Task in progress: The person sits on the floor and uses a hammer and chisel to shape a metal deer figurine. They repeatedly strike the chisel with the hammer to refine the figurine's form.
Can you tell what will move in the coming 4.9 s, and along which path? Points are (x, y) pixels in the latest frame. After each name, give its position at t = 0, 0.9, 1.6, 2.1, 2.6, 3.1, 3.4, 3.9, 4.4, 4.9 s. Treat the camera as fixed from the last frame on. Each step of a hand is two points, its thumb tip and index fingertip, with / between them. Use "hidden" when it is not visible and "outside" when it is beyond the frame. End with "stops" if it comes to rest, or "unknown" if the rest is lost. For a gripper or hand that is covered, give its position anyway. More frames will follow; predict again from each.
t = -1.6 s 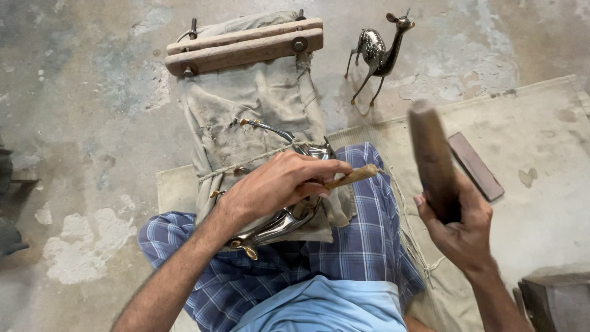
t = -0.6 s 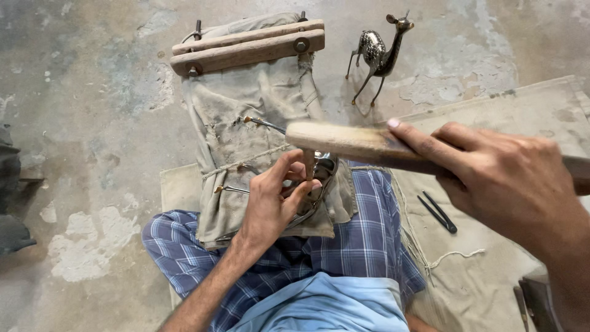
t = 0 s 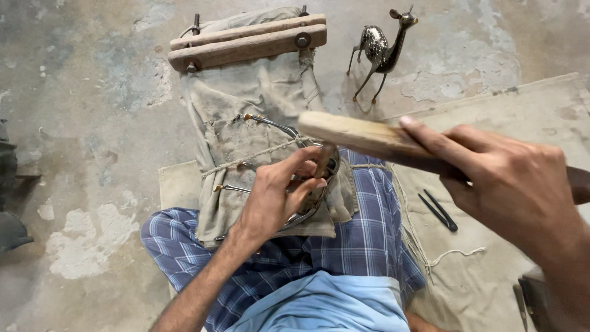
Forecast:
long wooden mallet stick: (429, 155) (419, 204) (400, 217) (417, 208) (446, 184) (417, 126) (415, 109) (427, 146) (400, 115) (404, 96)
small wooden-handled chisel: (322, 166) (361, 174) (360, 199) (359, 191) (354, 170) (329, 153) (317, 155) (318, 160) (305, 158) (308, 154)
left hand: (321, 183)/(318, 149) (332, 181)/(357, 168) (337, 193)/(364, 189) (331, 187)/(361, 178) (322, 181)/(353, 160) (320, 172)/(327, 142) (318, 175)/(314, 144) (318, 182)/(315, 147) (315, 175)/(302, 142) (318, 174)/(306, 141)
right hand: (439, 171)/(413, 132) (370, 235)/(380, 226) (380, 230)/(388, 229) (381, 222)/(391, 219) (398, 206)/(406, 198) (433, 156)/(431, 112) (431, 150)/(422, 96) (446, 162)/(420, 121) (429, 148)/(410, 100) (440, 135)/(415, 92)

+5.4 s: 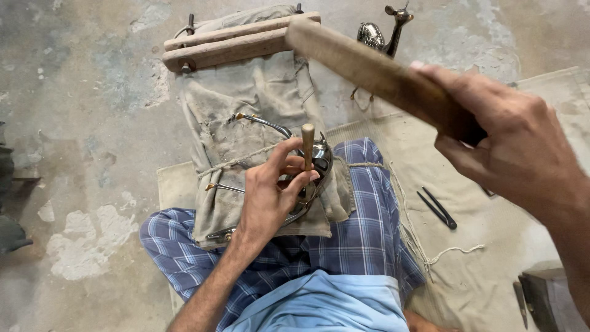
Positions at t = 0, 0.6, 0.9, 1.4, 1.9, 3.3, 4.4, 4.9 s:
long wooden mallet stick: (410, 92) (425, 143) (451, 156) (433, 202) (407, 213) (453, 216) (436, 151) (380, 105)
small wooden-handled chisel: (308, 152) (324, 159) (341, 165) (354, 189) (352, 199) (342, 194) (319, 174) (286, 164)
left hand: (316, 174)/(305, 139) (321, 178)/(323, 145) (323, 187)/(341, 156) (328, 193)/(353, 182) (328, 194)/(358, 186) (319, 204)/(349, 183) (304, 196)/(318, 161) (291, 184)/(283, 153)
right hand: (437, 136)/(413, 83) (443, 167)/(432, 122) (434, 189)/(441, 145) (406, 216)/(433, 193) (393, 225)/(410, 209) (406, 224)/(432, 200) (428, 182)/(433, 145) (406, 135)/(383, 91)

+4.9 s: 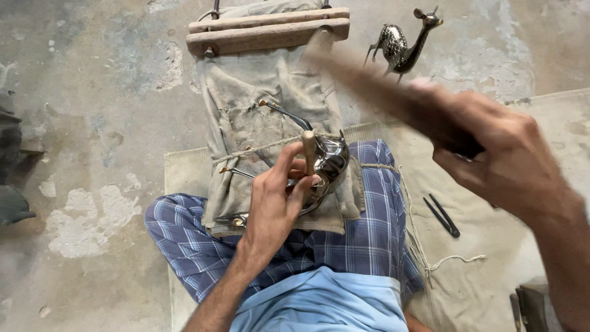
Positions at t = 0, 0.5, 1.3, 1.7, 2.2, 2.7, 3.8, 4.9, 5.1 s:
long wooden mallet stick: (413, 106) (409, 128) (425, 117) (429, 124) (452, 118) (453, 180) (430, 169) (416, 155) (431, 148)
small wooden-handled chisel: (310, 158) (295, 168) (321, 165) (323, 161) (331, 164) (355, 180) (313, 169) (296, 186) (295, 180)
left hand: (313, 178)/(308, 147) (313, 182)/(288, 161) (322, 182)/(316, 147) (324, 182)/(317, 145) (327, 186)/(327, 148) (329, 198)/(361, 168) (316, 185)/(306, 151) (312, 192)/(293, 179) (310, 188)/(291, 171)
right hand: (434, 138)/(421, 93) (420, 141)/(385, 104) (447, 154)/(434, 107) (452, 163)/(433, 111) (457, 169)/(451, 118) (442, 200)/(464, 170) (431, 185)/(417, 155) (453, 163)/(397, 124) (467, 162)/(415, 130)

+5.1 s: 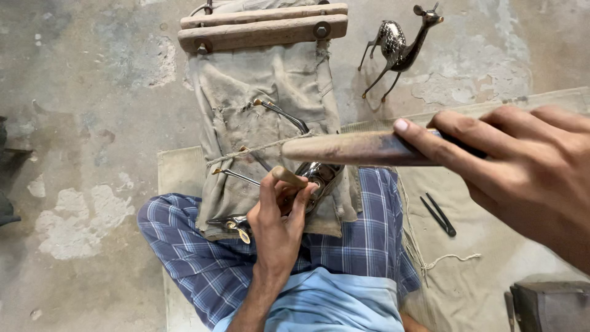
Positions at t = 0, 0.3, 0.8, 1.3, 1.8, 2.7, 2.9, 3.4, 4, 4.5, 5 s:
long wooden mallet stick: (433, 148) (444, 149) (412, 150) (446, 152) (458, 160) (461, 218) (440, 200) (434, 170) (427, 153) (427, 113) (400, 100)
small wooden-handled chisel: (292, 180) (292, 183) (297, 181) (313, 172) (335, 166) (368, 187) (347, 159) (338, 165) (334, 163) (308, 153) (279, 160)
left hand: (308, 188)/(288, 170) (308, 189)/(289, 176) (314, 190)/(297, 173) (316, 184)/(305, 157) (331, 186)/(329, 150) (333, 194)/(369, 177) (331, 184)/(353, 146) (319, 183)/(342, 154) (320, 185)/(341, 152) (308, 174)/(302, 139) (298, 176)/(279, 154)
right hand: (470, 163)/(417, 130) (449, 152)/(401, 132) (440, 164)/(393, 122) (463, 168)/(428, 117) (462, 175)/(454, 139) (426, 216)/(442, 198) (419, 223)/(443, 191) (417, 206)/(434, 178) (443, 173)/(448, 138) (443, 138)/(431, 94) (406, 110)/(359, 88)

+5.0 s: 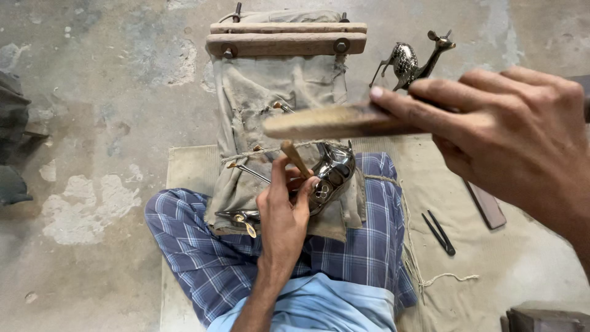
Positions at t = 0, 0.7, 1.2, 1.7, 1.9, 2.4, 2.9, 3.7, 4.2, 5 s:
long wooden mallet stick: (424, 113) (427, 129) (395, 114) (406, 113) (407, 94) (441, 146) (445, 181) (440, 195) (417, 190) (451, 183)
small wooden-handled chisel: (299, 162) (291, 168) (292, 171) (300, 163) (310, 160) (340, 157) (363, 178) (377, 153) (382, 167) (386, 165)
left hand: (316, 179)/(299, 156) (314, 178)/(294, 169) (314, 179)/(293, 171) (319, 177)/(298, 159) (324, 176)/(309, 152) (336, 179)/(338, 140) (344, 194)/(372, 167) (362, 171)/(385, 141) (361, 179)/(391, 159) (360, 175)/(393, 154)
right hand: (427, 122)/(387, 98) (441, 137)/(394, 118) (428, 130)/(376, 95) (415, 123)/(364, 83) (446, 124)/(407, 80) (459, 173)/(447, 132) (459, 195)/(484, 164) (399, 223)/(411, 198) (418, 220)/(434, 185) (448, 203)/(471, 174)

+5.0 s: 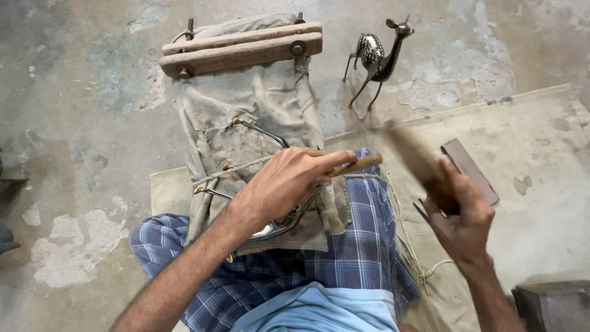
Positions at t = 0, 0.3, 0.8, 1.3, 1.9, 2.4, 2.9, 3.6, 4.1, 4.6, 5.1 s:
long wooden mallet stick: (429, 173) (432, 124) (431, 121) (427, 118) (490, 211) (438, 179) (436, 230) (413, 213) (449, 181) (442, 180) (436, 109)
small wooden-handled chisel: (351, 167) (329, 148) (308, 141) (316, 146) (335, 146) (349, 179) (352, 191) (354, 192) (337, 163) (342, 168) (312, 145)
left hand: (327, 180)/(356, 155) (324, 168)/(330, 138) (318, 164)/(304, 132) (319, 167)/(313, 136) (321, 168)/(336, 132) (323, 189)/(356, 172) (322, 181)/(360, 179) (324, 170)/(363, 180) (319, 180)/(340, 153) (317, 179)/(342, 157) (311, 166)/(311, 136)
right hand: (429, 193)/(446, 162) (439, 157)/(450, 113) (447, 139)/(414, 101) (453, 144)/(429, 99) (420, 223)/(443, 203) (407, 219)/(431, 206) (407, 231)/(431, 233) (409, 228)/(424, 215) (423, 212)/(457, 186) (444, 199)/(457, 165) (448, 152)/(451, 96)

